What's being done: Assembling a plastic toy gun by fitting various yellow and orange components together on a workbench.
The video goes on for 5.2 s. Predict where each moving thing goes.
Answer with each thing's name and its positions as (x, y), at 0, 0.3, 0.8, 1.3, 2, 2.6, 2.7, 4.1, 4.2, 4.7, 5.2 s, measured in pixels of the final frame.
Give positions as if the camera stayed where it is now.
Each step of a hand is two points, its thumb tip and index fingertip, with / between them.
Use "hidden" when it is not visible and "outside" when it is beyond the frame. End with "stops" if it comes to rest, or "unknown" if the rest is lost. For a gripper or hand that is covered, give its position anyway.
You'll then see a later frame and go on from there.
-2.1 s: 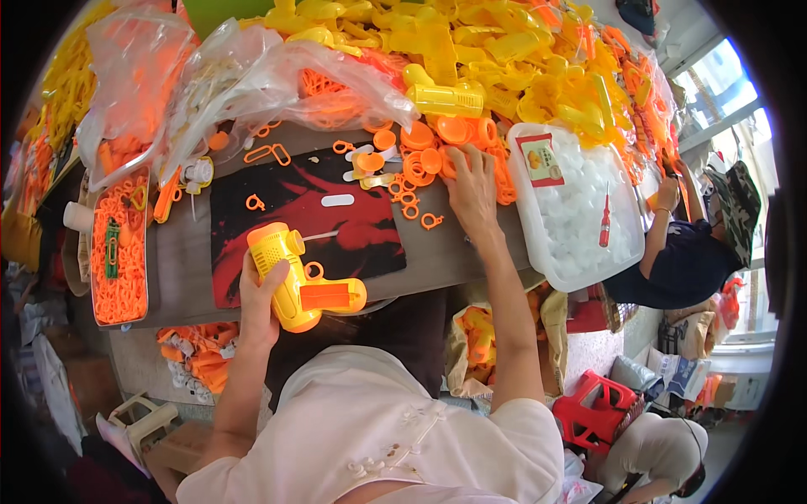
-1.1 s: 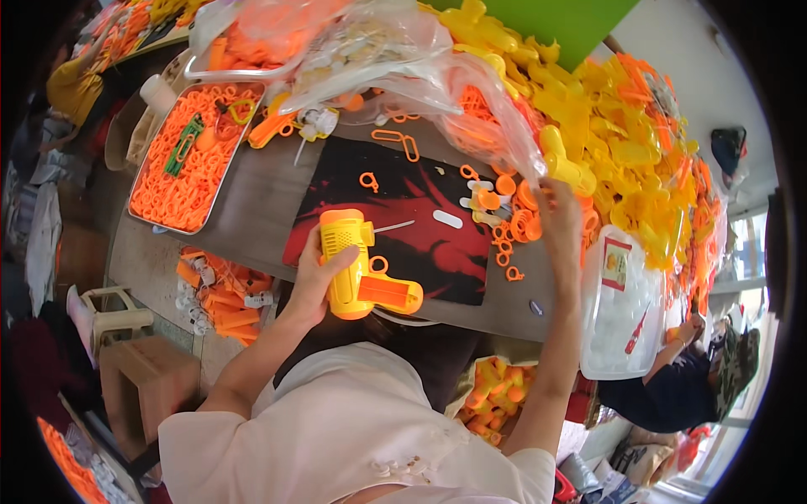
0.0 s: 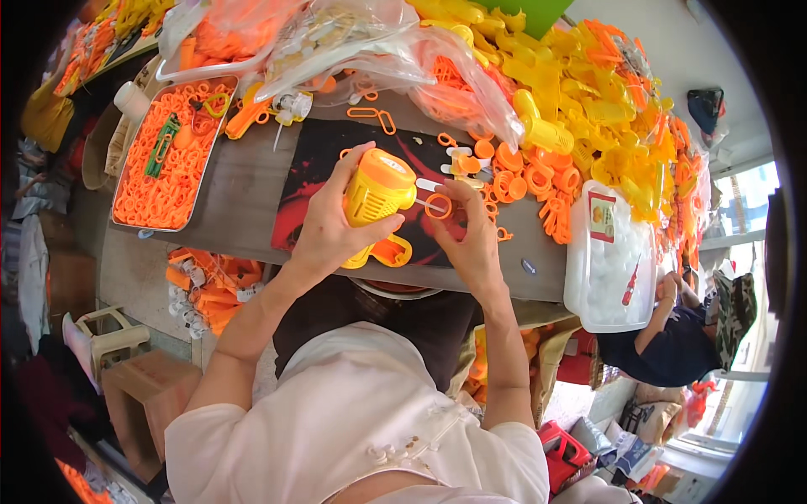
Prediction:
yellow toy gun: (376, 202) (385, 216) (390, 221) (416, 214) (418, 211) (374, 214) (375, 215) (351, 216) (377, 212) (436, 220) (427, 216)
orange round collar ring: (438, 205) (450, 215) (452, 216) (435, 217) (417, 225) (402, 233) (404, 234) (377, 235) (406, 231) (455, 236) (452, 235)
orange oval loop trim: (387, 122) (387, 122) (387, 122) (387, 122) (387, 122) (390, 117) (404, 113) (337, 207) (369, 201) hidden hidden
small oval label plate: (429, 185) (429, 185) (429, 185) (429, 185) (429, 185) (429, 185) (429, 185) (454, 179) (456, 178) (458, 198) (456, 213)
left hand: (399, 219)/(371, 146) (403, 214)/(387, 155) (405, 210)/(398, 167) (432, 219)/(418, 153) (436, 207)/(418, 151) (352, 231)/(355, 185) (352, 230)/(356, 186) (322, 210)/(325, 194) (351, 204)/(354, 188) (460, 192)/(461, 167) (435, 206)/(440, 179)
right hand: (435, 221)/(448, 189) (450, 217)/(453, 204) (468, 205)/(460, 206) (445, 208)/(446, 210) (441, 207)/(432, 186) (403, 121)/(402, 118) (411, 122)/(407, 118) (449, 185)/(451, 183) (462, 185)/(459, 181) (463, 208)/(460, 203) (473, 214)/(479, 213)

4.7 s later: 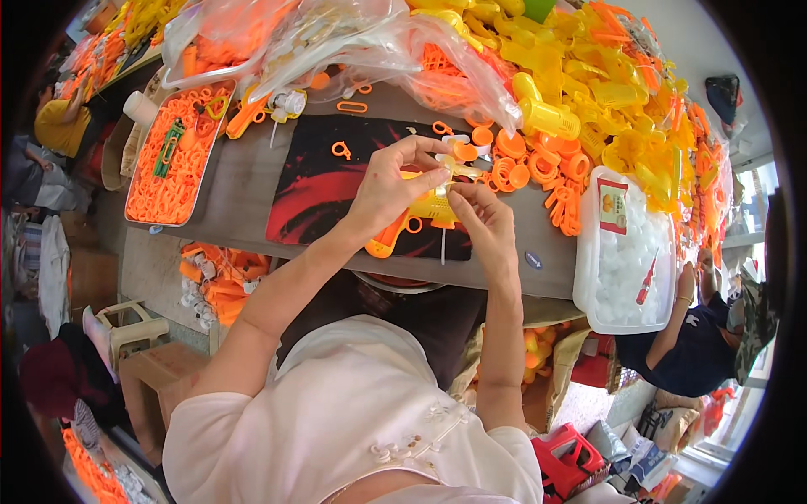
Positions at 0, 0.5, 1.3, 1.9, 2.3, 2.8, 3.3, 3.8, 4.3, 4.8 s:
yellow toy gun: (422, 208) (414, 204) (411, 207) (409, 205) (412, 207) (407, 200) (354, 197) (399, 203) (398, 208) (409, 207)
orange round collar ring: (443, 224) (441, 223) (444, 225) (444, 226) (444, 227) hidden hidden hidden (366, 223) (368, 224)
orange oval loop trim: (352, 107) (352, 107) (352, 107) (352, 107) (352, 107) (352, 107) (350, 108) (391, 183) (401, 186) (413, 196)
small oval label plate: (444, 184) (444, 200) (415, 192) (415, 195) (416, 193) (417, 191) hidden hidden hidden hidden
left hand: (446, 178)/(448, 152) (422, 193)/(427, 166) (408, 202)/(405, 186) (403, 200)/(409, 186) (392, 208)/(407, 199) (382, 202)/(392, 178) (341, 217)/(346, 167) (382, 216)/(391, 169) (404, 199)/(404, 177) (401, 200)/(401, 178)
right hand: (453, 195)/(451, 190) (464, 200)/(471, 199) (438, 193)/(449, 192) (439, 214)/(434, 188) (437, 187)/(439, 169) (421, 214)/(428, 167) (364, 110)/(364, 102) (413, 183)/(414, 177) (418, 196)/(419, 193) (469, 160)/(469, 151)

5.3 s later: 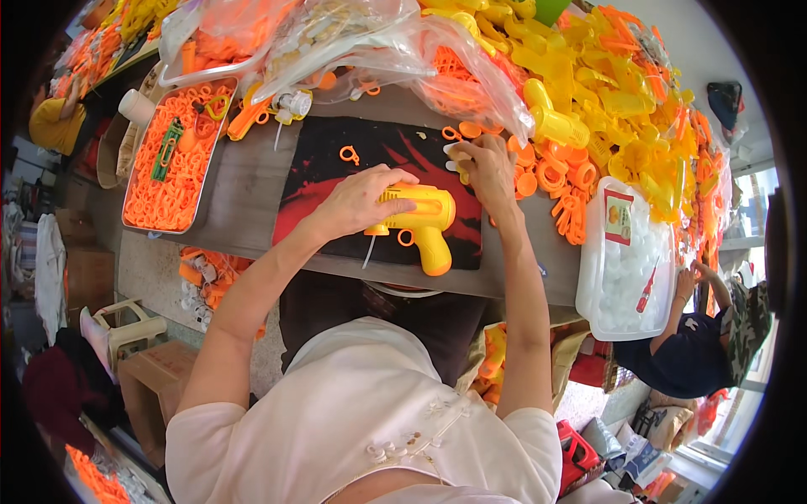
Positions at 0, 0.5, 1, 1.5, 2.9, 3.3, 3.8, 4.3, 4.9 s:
yellow toy gun: (419, 214) (417, 213) (424, 217) (423, 218) (422, 217) (423, 222) (439, 312) hidden hidden
orange oval loop trim: (425, 205) (423, 205) (424, 207) (423, 208) (422, 206) (418, 210) (464, 321) hidden hidden
small oval label plate: hidden (447, 167) (468, 209) (427, 206) (426, 207) (440, 260) (454, 321) hidden hidden
left hand: (411, 208)/(411, 183) (410, 206)/(411, 180) (411, 216)/(412, 198) (410, 215)/(412, 197) (414, 217)/(416, 202) (407, 224)/(413, 214) (319, 218)/(328, 204) (361, 247)/(373, 240) (231, 271)/(231, 262)
right hand: (461, 163)/(459, 149) (457, 162)/(463, 154) (488, 206)/(486, 209) (448, 204)/(455, 213) (453, 209)/(445, 195) (438, 209)/(438, 191) (457, 326)/(476, 295) (530, 388)/(532, 393) (435, 242)/(437, 223)

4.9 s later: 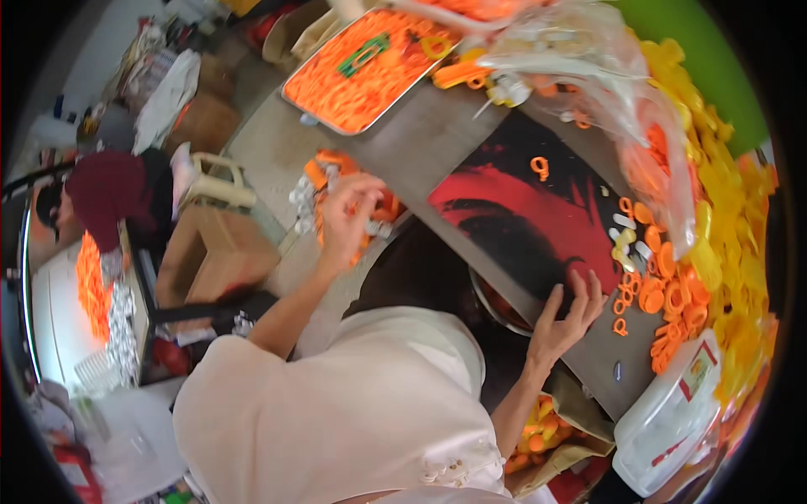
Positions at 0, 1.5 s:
left hand: (372, 193)/(377, 186) (475, 202)/(506, 175)

